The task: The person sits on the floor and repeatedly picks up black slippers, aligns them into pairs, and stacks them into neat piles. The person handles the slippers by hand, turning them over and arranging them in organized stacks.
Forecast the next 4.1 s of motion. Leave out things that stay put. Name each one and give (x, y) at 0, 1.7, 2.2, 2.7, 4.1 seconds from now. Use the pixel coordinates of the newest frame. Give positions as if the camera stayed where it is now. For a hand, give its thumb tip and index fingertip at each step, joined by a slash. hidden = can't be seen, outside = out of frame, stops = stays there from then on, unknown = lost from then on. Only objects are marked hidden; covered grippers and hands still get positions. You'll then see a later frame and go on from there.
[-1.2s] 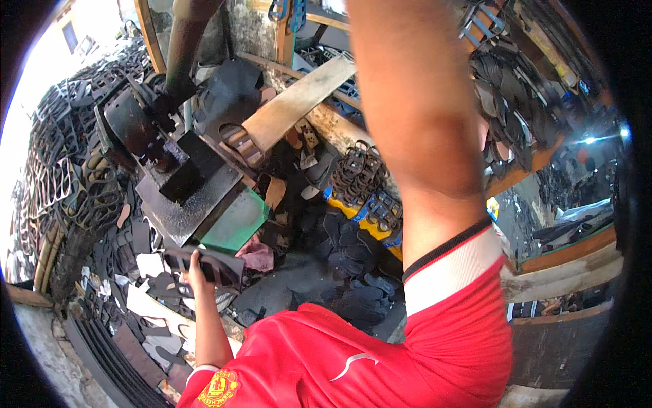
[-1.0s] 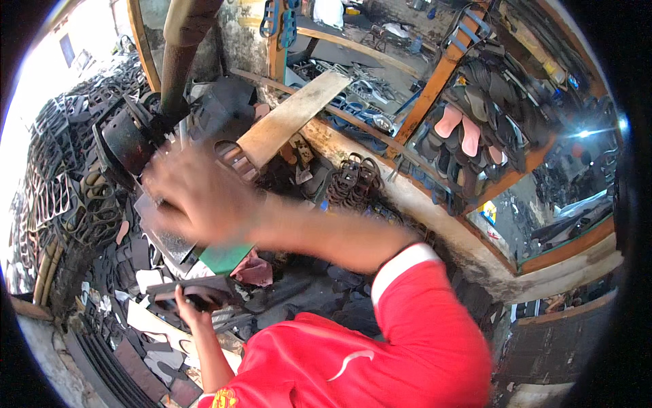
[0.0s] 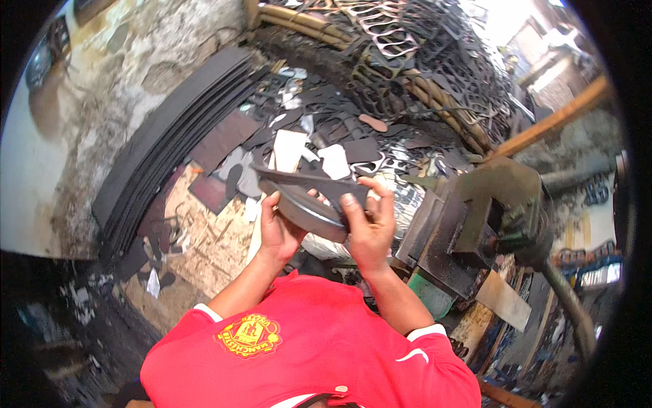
brown strapped sandal: (309, 212) (387, 406) (482, 308) (471, 254) (480, 312)
single black slipper sole: (314, 186) (329, 392) (270, 363) (307, 375) (252, 375)
left hand: (273, 193)/(304, 185) (366, 392)/(406, 398) (496, 301)/(496, 264) (495, 254)/(490, 225) (297, 342)/(298, 339)
right hand: (353, 196)/(363, 182) (316, 401)/(315, 399) (267, 378)/(259, 375) (300, 395)/(295, 397) (246, 372)/(243, 372)

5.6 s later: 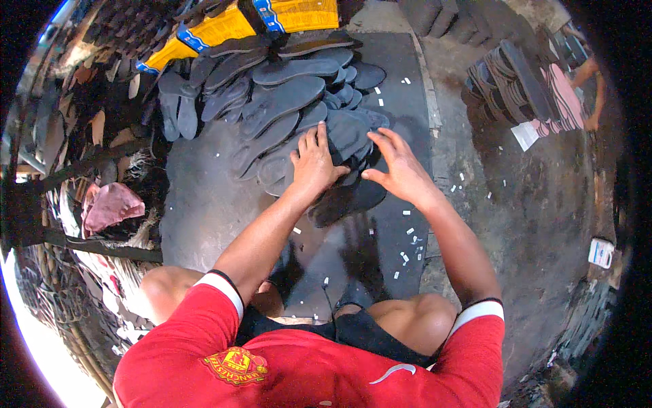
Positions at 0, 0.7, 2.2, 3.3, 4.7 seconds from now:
stack of black slipper soles: hidden hidden (423, 198) (416, 225) (483, 230)
stack of black slipper soles: hidden (352, 256) (358, 242) stops
left hand: (341, 166)/(320, 125) (352, 206)/(354, 182) (359, 137)/(367, 114) (392, 222)/(418, 202) (343, 253)/(346, 221)
right hand: (368, 173)/(374, 130) (382, 261)/(378, 240) (418, 216)/(435, 209) (400, 242)/(428, 225) (479, 230)/(489, 237)

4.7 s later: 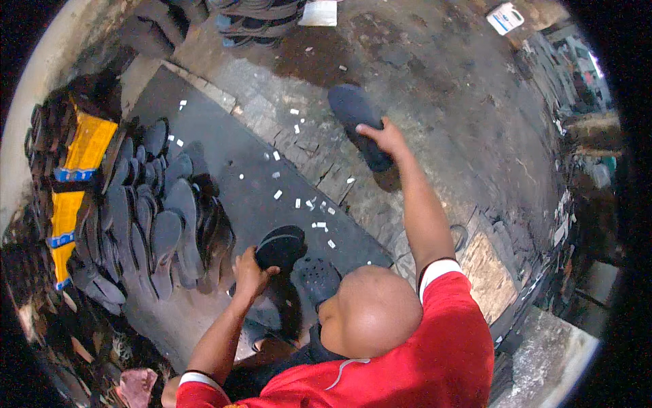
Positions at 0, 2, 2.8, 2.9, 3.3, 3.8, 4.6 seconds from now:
stack of black slipper soles: (360, 124) (367, 128) (367, 128) (367, 128) (367, 128) (362, 123) (361, 108)
stack of black slipper soles: (279, 251) (257, 208) (278, 213) (295, 233) (271, 224) (322, 128) (329, 133)
left hand: (276, 272)/(253, 248) (270, 232)/(227, 207) (270, 234)/(264, 206) (283, 232)/(277, 214) (260, 236)/(254, 212) (322, 134)/(322, 137) (145, 187)/(129, 192)
right hand: (358, 128)/(381, 119) (287, 225)/(281, 185) (299, 221)/(297, 190) (294, 229)/(296, 199) (300, 232)/(291, 207) (368, 111)/(379, 105) (368, 122)/(371, 119)

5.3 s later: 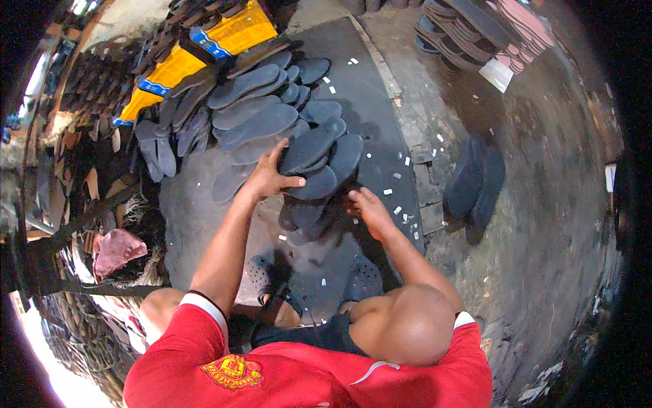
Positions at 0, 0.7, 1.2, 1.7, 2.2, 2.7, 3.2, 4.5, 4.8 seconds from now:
stack of black slipper soles: hidden hidden (410, 125) (428, 139) (360, 167) (351, 172) (375, 172) (408, 189) (415, 217)
small bunch of black slipper soles: (311, 150) (319, 164) (319, 186) (338, 249) stops
left hand: (305, 184)/(286, 143) (304, 196)/(288, 153) (293, 212)/(286, 169) (336, 244)/(329, 206) (278, 173)/(267, 165) (259, 152)/(265, 155) (330, 176)/(325, 166) (326, 192)/(302, 158) (356, 200)/(381, 177)
right hand: (346, 194)/(345, 195) (348, 186)/(366, 164) (396, 158)/(418, 142) (421, 169)/(437, 153) (387, 196)/(394, 156) (368, 200)/(376, 180) (389, 196)/(401, 175) (406, 208)/(431, 196) (422, 247)/(439, 215)

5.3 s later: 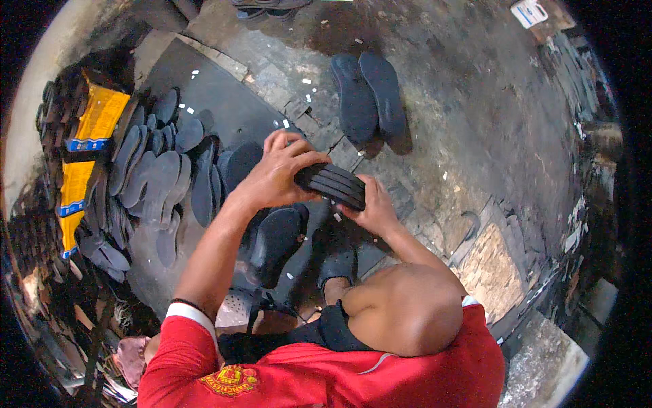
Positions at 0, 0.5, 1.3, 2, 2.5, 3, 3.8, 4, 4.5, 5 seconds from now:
stack of black slipper soles: (328, 182) (324, 189) (407, 180) (352, 153) (334, 146) (294, 146) (309, 138) (309, 135) (307, 137) (278, 179)
pair of black slipper soles: hidden hidden hidden (294, 154) (206, 165) (196, 183) (206, 165) (212, 163) (207, 201) (207, 201)
left hand: (310, 197)/(327, 157) (318, 208)/(330, 158) (399, 201)/(404, 149) (305, 171)/(301, 157) (199, 171)/(197, 175) (259, 170)/(243, 162) (220, 181)/(190, 162) (222, 193)/(196, 160) (174, 188)/(149, 179) (212, 168)/(204, 151)
right hand: (339, 206)/(353, 175) (329, 211)/(338, 176) (386, 203)/(403, 177) (364, 168)/(363, 142) (338, 166)/(341, 145) (305, 169)/(322, 135) (313, 161)/(338, 138) (316, 158)/(335, 137) (311, 157)/(328, 138) (319, 190)/(317, 151)

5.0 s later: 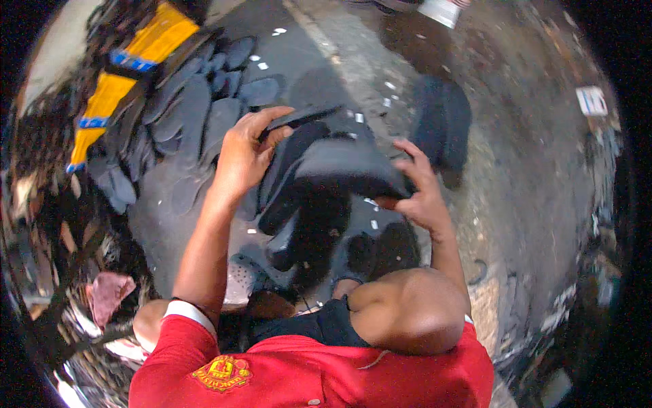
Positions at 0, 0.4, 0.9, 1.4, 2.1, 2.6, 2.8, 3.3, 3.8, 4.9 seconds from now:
stack of black slipper soles: (348, 171) (384, 208) (453, 231) (440, 213) (460, 235) (462, 227) (465, 191) (432, 96) (444, 99) (444, 99)
small bunch of black slipper soles: (293, 245) (293, 245) (293, 245) (293, 245) (293, 245) (293, 245) (293, 245) (293, 245) (324, 216) (354, 187)
left hand: (291, 135)/(288, 113) (362, 213)/(381, 179) (454, 231)/(471, 221) (429, 221)/(451, 192) (461, 247)/(482, 223) (467, 243)/(481, 214) (460, 196)/(463, 160) (420, 87)/(406, 97) (312, 237)/(292, 207) (348, 220)/(331, 178)
right hand: (380, 197)/(392, 161) (391, 231)/(409, 206) (421, 234)/(439, 213) (435, 236)/(456, 215) (435, 233)/(453, 209) (433, 231)/(446, 212) (460, 217)/(479, 194) (472, 90)/(469, 94) (388, 174)/(392, 170) (351, 216)/(356, 180)

